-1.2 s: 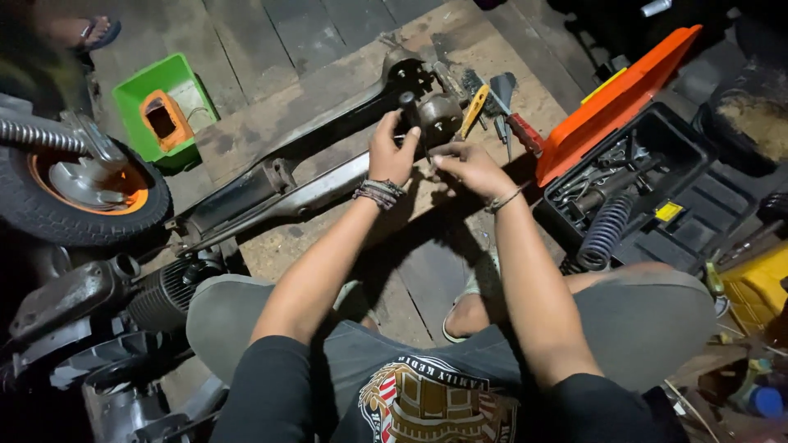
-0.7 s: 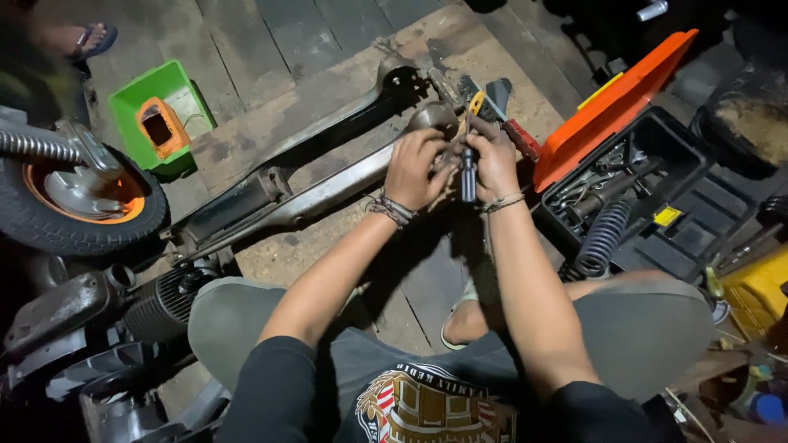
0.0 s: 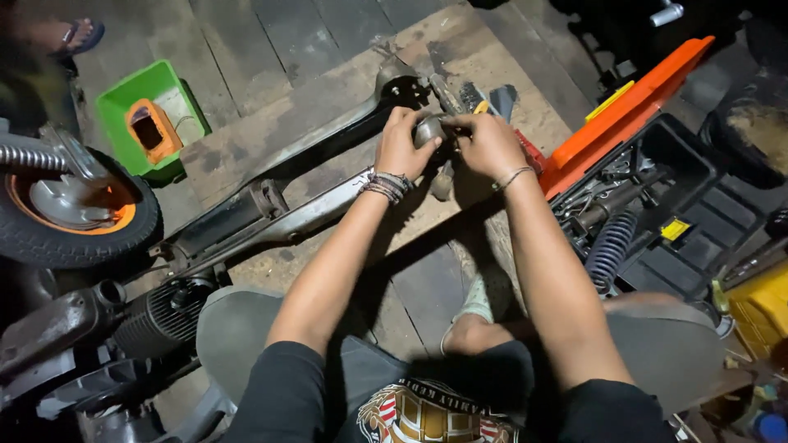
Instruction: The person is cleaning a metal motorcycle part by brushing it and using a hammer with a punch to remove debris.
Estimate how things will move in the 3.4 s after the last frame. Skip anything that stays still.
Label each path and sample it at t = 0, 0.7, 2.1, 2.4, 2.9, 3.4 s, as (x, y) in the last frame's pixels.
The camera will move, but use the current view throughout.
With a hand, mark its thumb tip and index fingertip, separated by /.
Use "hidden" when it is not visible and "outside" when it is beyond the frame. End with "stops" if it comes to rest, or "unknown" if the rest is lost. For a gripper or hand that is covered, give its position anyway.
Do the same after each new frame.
right hand: (459, 137)/(444, 125) (462, 141)/(456, 131) (467, 143)/(463, 138) (465, 143)/(457, 134) (465, 141)/(457, 129) (472, 143)/(465, 136)

